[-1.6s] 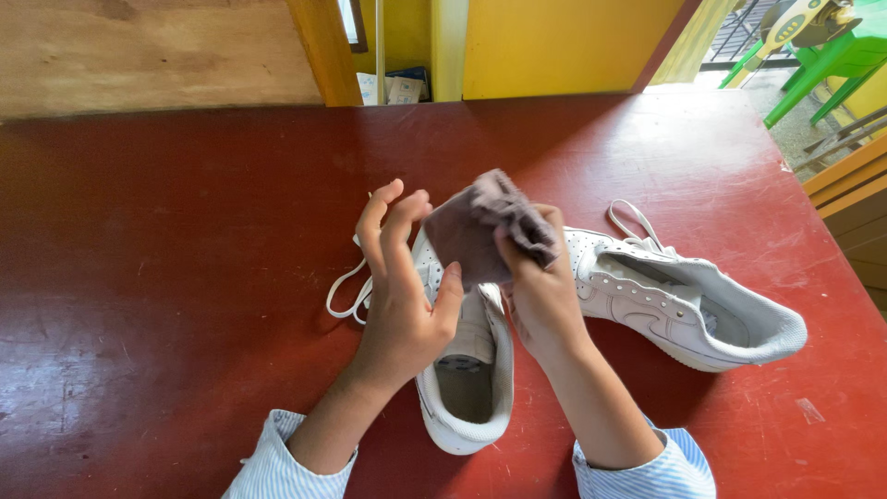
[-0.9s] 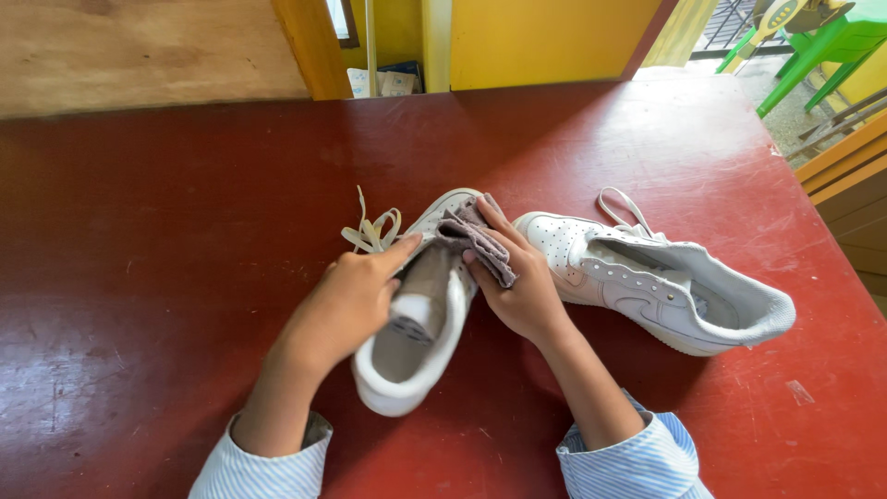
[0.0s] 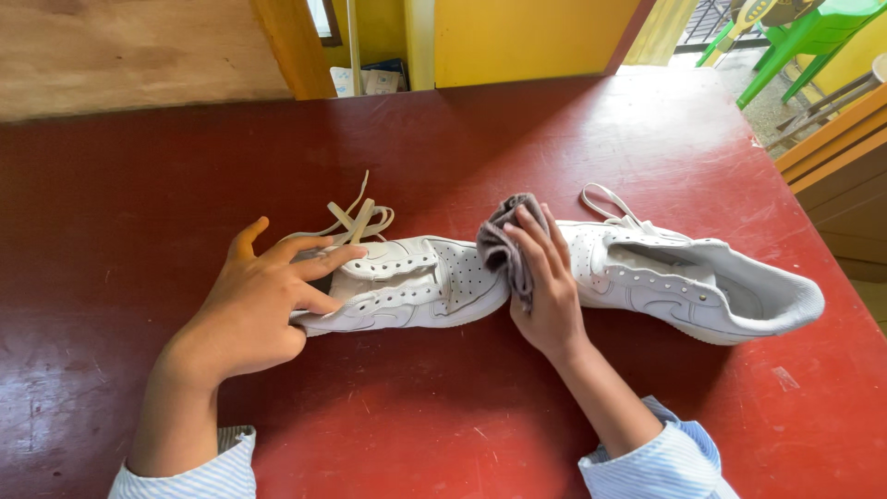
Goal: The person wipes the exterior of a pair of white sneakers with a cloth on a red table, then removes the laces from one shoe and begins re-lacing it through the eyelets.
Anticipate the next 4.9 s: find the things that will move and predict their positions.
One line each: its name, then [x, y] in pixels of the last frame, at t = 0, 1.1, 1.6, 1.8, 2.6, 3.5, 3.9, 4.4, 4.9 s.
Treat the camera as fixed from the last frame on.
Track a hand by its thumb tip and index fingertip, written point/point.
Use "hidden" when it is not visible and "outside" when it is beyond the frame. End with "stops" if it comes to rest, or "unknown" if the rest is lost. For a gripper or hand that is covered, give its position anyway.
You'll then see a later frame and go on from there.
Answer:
grey cleaning cloth: [509, 245] [529, 259] [541, 254] [506, 279] [550, 259] [528, 260] [496, 276] [493, 278] [490, 284]
white unlaced sneaker: [392, 284] [430, 279] [434, 276] stops
left hand: [290, 325]/[349, 315] [356, 295]/[355, 265] [370, 292]/[354, 260] [364, 291]/[353, 259] [356, 280]/[355, 257] [358, 285]/[354, 261] stops
right hand: [512, 266]/[510, 226] [520, 285]/[512, 244] [534, 272]/[528, 234] [510, 303]/[501, 260] [549, 274]/[547, 230] [534, 281]/[505, 252] [501, 321]/[473, 278] [495, 320]/[469, 280] [492, 320]/[471, 272]

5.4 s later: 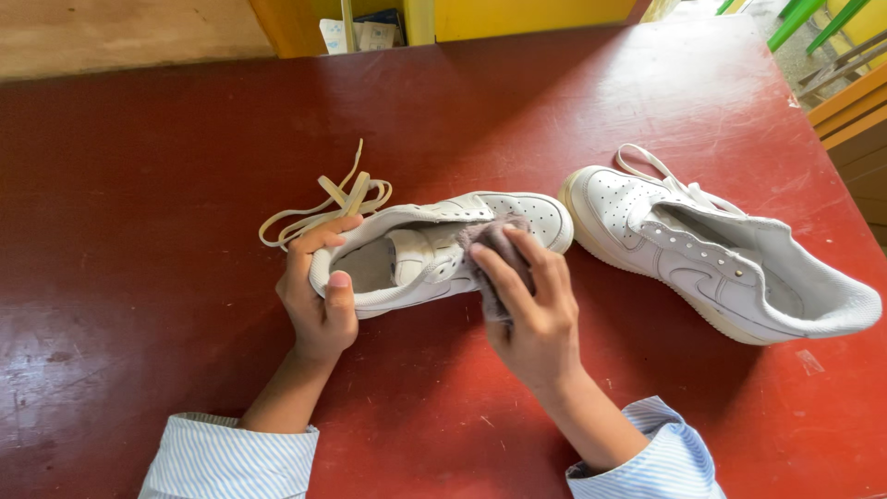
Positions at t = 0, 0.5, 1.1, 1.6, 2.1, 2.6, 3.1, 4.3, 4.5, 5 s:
grey cleaning cloth: [498, 261] [504, 263] [495, 275] [493, 273] [491, 272] [496, 268] [523, 257] [493, 260] [556, 231] [563, 232]
right hand: [493, 286]/[483, 250] [504, 286]/[492, 251] [495, 314]/[474, 272] [487, 317]/[465, 280] [487, 318]/[473, 279] [494, 307]/[479, 260] [515, 274]/[509, 237] [502, 308]/[473, 261] [552, 269]/[536, 216] [556, 269]/[543, 212]

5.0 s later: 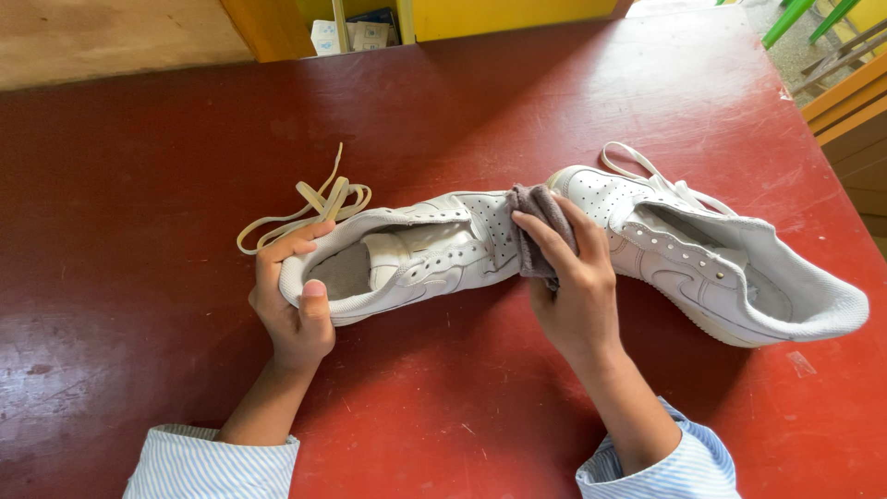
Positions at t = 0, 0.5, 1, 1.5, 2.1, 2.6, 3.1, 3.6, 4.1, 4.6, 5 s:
grey cleaning cloth: [541, 230] [547, 225] [515, 248] [486, 254] [489, 252] [486, 255] [509, 240] [557, 224] [517, 228] [510, 232] [476, 250]
right hand: [537, 269]/[517, 211] [544, 251]/[531, 206] [492, 274]/[487, 233] [490, 296]/[468, 257] [470, 290]/[463, 260] [487, 285]/[488, 236] [503, 271]/[497, 232] [544, 245]/[541, 206] [510, 258]/[502, 216] [503, 264]/[495, 224] [474, 296]/[459, 263]

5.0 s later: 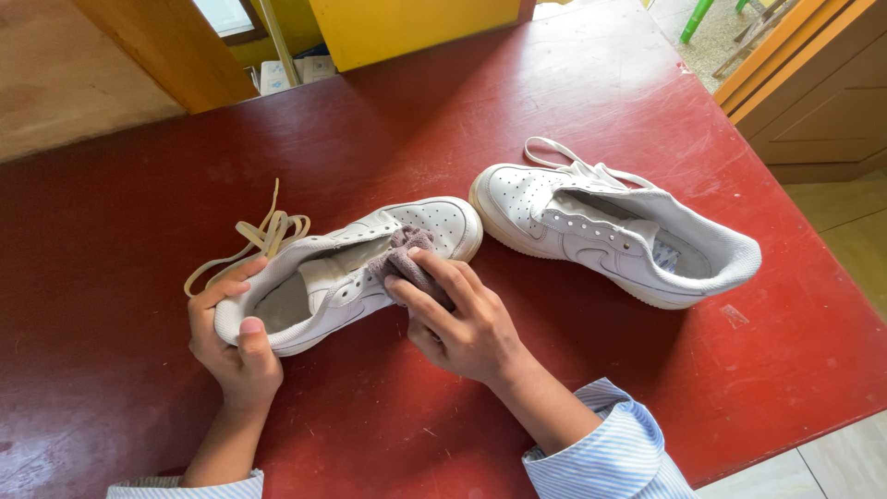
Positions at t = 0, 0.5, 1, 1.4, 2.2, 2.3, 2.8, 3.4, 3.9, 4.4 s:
grey cleaning cloth: [412, 268] [419, 267] [447, 245] [457, 247] [440, 255] [466, 239] [420, 277] [443, 261] [461, 237] [418, 276]
right hand: [417, 312]/[393, 283] [427, 304]/[410, 260] [450, 281]/[435, 227] [456, 275]/[457, 242] [440, 285]/[440, 254] [461, 268]/[465, 239] [427, 307]/[421, 278] [440, 283]/[446, 244] [458, 264]/[464, 230] [419, 304]/[419, 267]

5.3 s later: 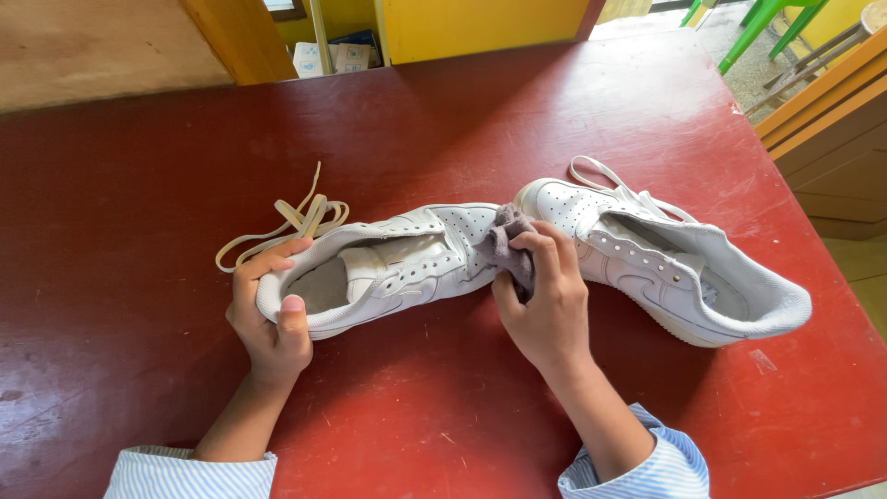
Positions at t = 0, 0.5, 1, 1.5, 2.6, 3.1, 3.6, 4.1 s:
grey cleaning cloth: [513, 245] [506, 255] [456, 279] [427, 282] [403, 286] [422, 285] [435, 283] [509, 247]
left hand: [294, 293]/[288, 262] [294, 297]/[288, 265] [319, 303]/[283, 264] [277, 277]/[271, 264] [291, 260]/[287, 254] [292, 257]/[292, 252] [299, 262]/[299, 254] [298, 262]/[298, 253]
right hand: [503, 269]/[520, 238] [494, 276]/[521, 260] [456, 313]/[463, 287] [430, 322]/[433, 296] [405, 320]/[388, 297] [428, 314]/[412, 292] [440, 316]/[427, 292] [505, 273]/[507, 241]

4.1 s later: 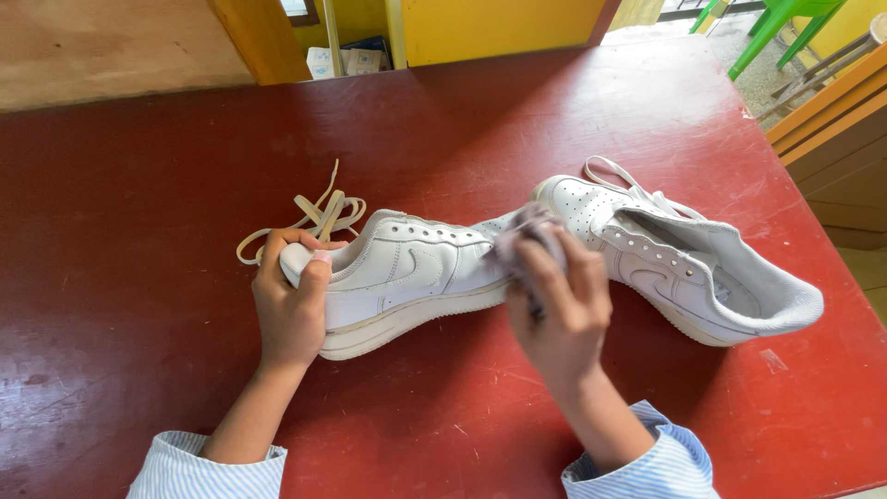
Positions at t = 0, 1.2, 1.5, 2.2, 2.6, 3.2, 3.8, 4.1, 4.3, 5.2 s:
grey cleaning cloth: [527, 247] [475, 270] [500, 252] [560, 243] [454, 283] [442, 286] [458, 280] [554, 243] [470, 278] [472, 275]
right hand: [522, 273]/[525, 241] [476, 298]/[469, 271] [499, 279]/[494, 252] [537, 245]/[549, 230] [436, 313]/[440, 309] [432, 315]/[412, 296] [445, 314]/[426, 287] [532, 255]/[540, 217] [453, 310]/[441, 284] [459, 304]/[449, 277]

